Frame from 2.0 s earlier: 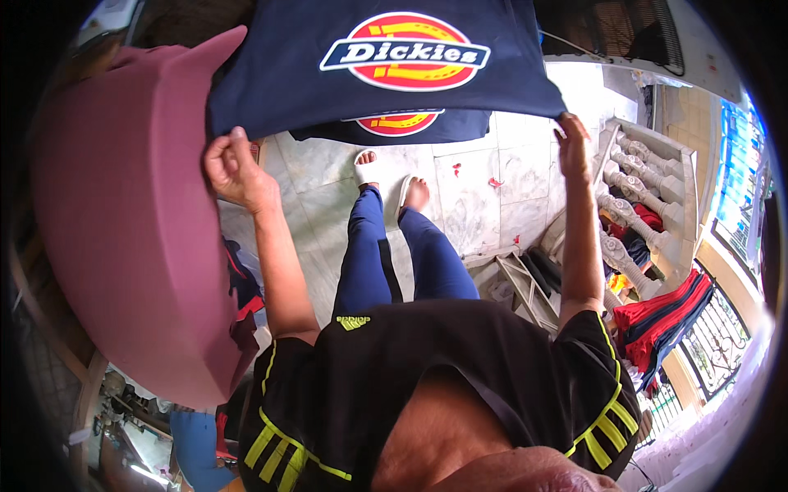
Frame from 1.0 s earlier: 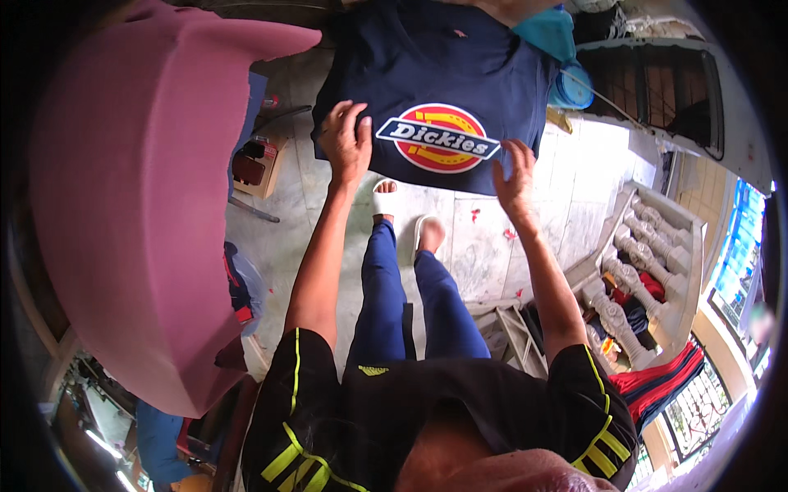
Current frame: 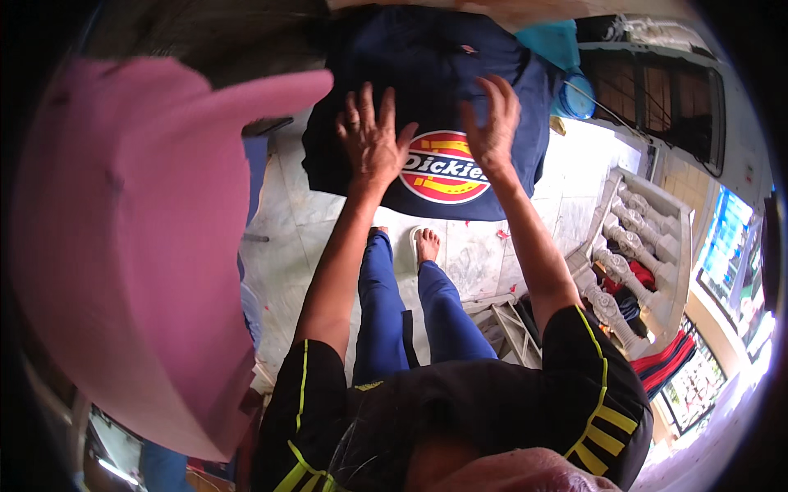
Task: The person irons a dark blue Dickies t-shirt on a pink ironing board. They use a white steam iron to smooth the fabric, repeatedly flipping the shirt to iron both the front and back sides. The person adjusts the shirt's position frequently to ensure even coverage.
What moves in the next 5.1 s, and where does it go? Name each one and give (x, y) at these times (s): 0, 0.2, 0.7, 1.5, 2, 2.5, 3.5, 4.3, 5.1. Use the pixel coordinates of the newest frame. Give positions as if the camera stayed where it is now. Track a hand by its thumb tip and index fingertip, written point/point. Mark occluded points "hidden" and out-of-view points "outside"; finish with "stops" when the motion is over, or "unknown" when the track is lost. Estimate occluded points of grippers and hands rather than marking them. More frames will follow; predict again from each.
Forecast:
navy Dickies sleeveless shirt: hidden hidden hidden (173, 331) (177, 322) (178, 312) (303, 453) (403, 449) outside
left hand: (412, 121)/(389, 88) (409, 163)/(391, 131) (338, 289)/(329, 285) (214, 319)/(214, 319) (216, 314)/(220, 320) (221, 302)/(224, 299) (279, 423)/(284, 404) (357, 346)/(352, 336) (218, 455)/(208, 440)
right hand: (465, 100)/(479, 77) (507, 104)/(524, 86) (365, 250)/(346, 229) (157, 415)/(120, 385) (159, 413)/(117, 379) (157, 410)/(118, 380) (316, 411)/(305, 409) (399, 463)/(401, 453) unknown

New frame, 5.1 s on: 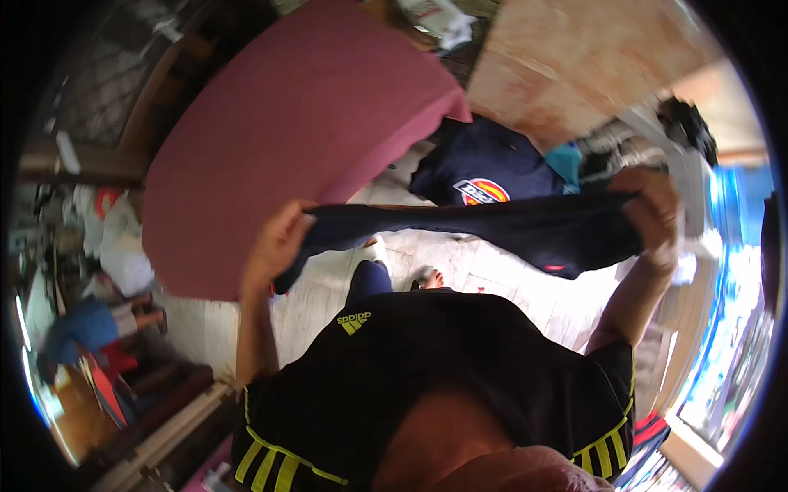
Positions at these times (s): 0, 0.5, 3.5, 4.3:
navy Dickies sleeveless shirt: (480, 224) (266, 145) outside (269, 413)
left hand: (309, 218)/(309, 209) (198, 160)/(192, 154) outside outside
right hand: (619, 204)/(609, 182) (332, 33)/(328, 23) (134, 317)/(130, 314) (141, 338)/(139, 337)

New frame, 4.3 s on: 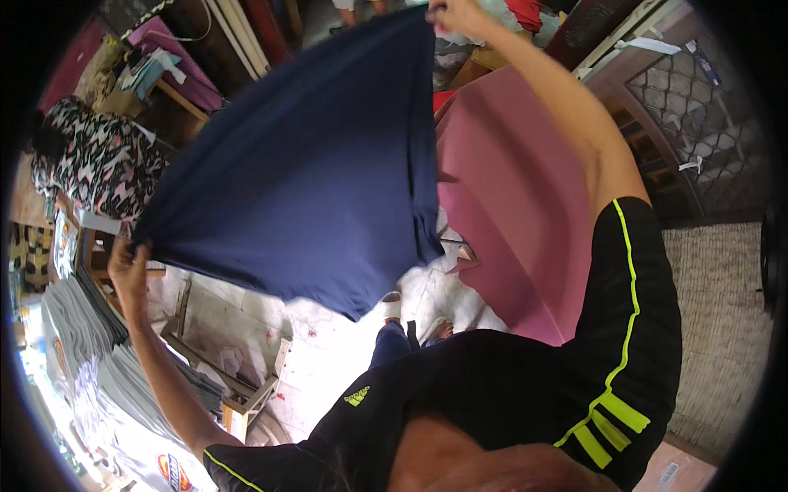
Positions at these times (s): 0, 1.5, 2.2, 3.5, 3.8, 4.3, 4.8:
navy Dickies sleeveless shirt: (318, 184) (595, 223) (578, 235) (583, 209) (571, 201) (562, 172) (562, 173)
left hand: (142, 250)/(138, 249) (580, 337)/(614, 333) (596, 374)/(618, 359) (470, 81)/(453, 81) (475, 85)/(457, 89) stops
right hand: (434, 28)/(434, 25) (683, 206)/(693, 201) (667, 237)/(677, 233) (538, 217)/(538, 211) (551, 123)/(547, 109) (565, 118)/(562, 113) (574, 101)/(570, 97)

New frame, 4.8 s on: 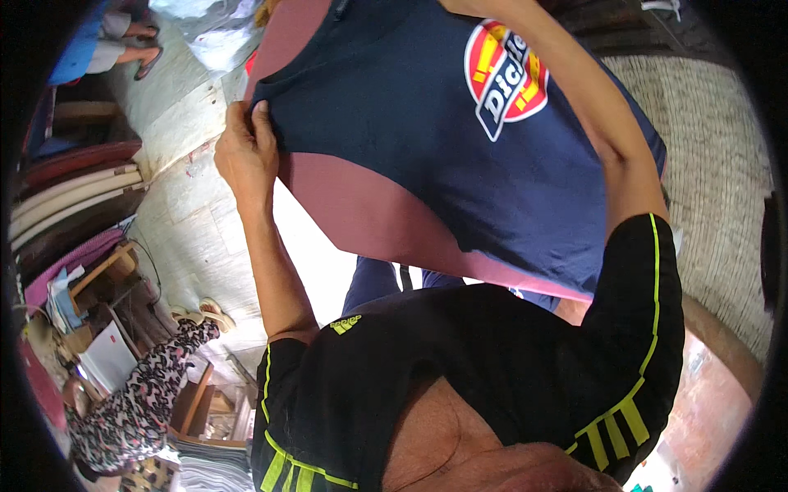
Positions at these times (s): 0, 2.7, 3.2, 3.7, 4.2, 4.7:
navy Dickies sleeveless shirt: (474, 135) (519, 187) (508, 209) (524, 189) (545, 196) (542, 188)
left hand: (263, 103)/(255, 112) (495, 73)/(497, 31) (503, 207)/(524, 172) (444, 228)/(453, 223) (448, 225)/(453, 220) (461, 199)/(457, 194)

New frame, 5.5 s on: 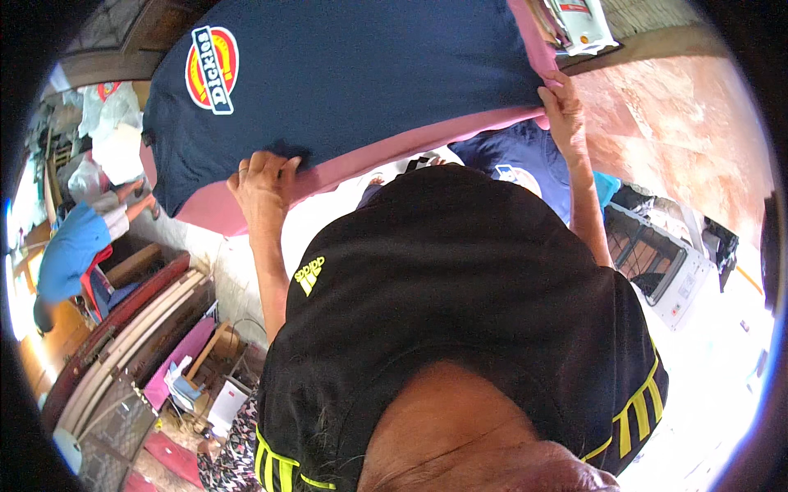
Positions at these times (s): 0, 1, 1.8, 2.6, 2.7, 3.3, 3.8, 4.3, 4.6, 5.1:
navy Dickies sleeveless shirt: (345, 74) (365, 71) (349, 59) (321, 40) (318, 40) (318, 40) (323, 47) (335, 74) stops
left hand: (300, 160)/(292, 156) outside (271, 115)/(237, 114) (170, 183)/(173, 194) (171, 181)/(174, 192) (174, 189)/(167, 188) (180, 177)/(169, 177) (226, 143)/(200, 134) (240, 167)/(223, 156) (293, 149)/(281, 135)
right hand: (539, 91)/(542, 75) (529, 121)/(540, 109) (426, 12)/outside (202, 174)/(200, 176) (201, 177)/(194, 180) (207, 179)/(189, 183) (262, 162)/(238, 148) (294, 149)/(274, 117) (297, 153)/(275, 122) (351, 55)/(358, 14)

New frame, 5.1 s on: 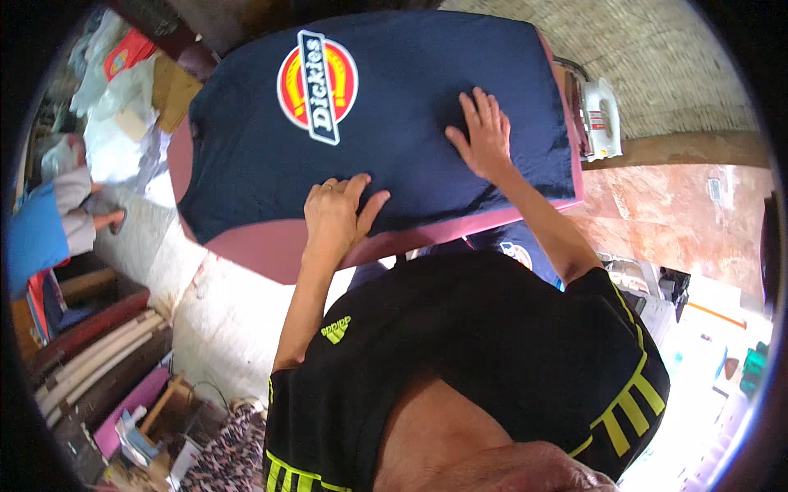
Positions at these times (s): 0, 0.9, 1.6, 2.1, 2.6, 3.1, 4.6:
white steam iron: (598, 119) (603, 122) (561, 151) (543, 57) (578, 110) (574, 114) (508, 102)
left hand: (384, 203)/(370, 186) (540, 239)/(556, 206) (487, 185)/(467, 135) (495, 195)/(479, 146) (530, 226)/(539, 188) (526, 221)/(539, 191) (397, 171)/(354, 152)
right hand: (446, 131)/(461, 95) (600, 115)/(604, 113) (555, 152)/(562, 146) (529, 14)/(535, 17) (566, 85)/(571, 80) (554, 57)/(561, 58) (477, 60)/(484, 55)

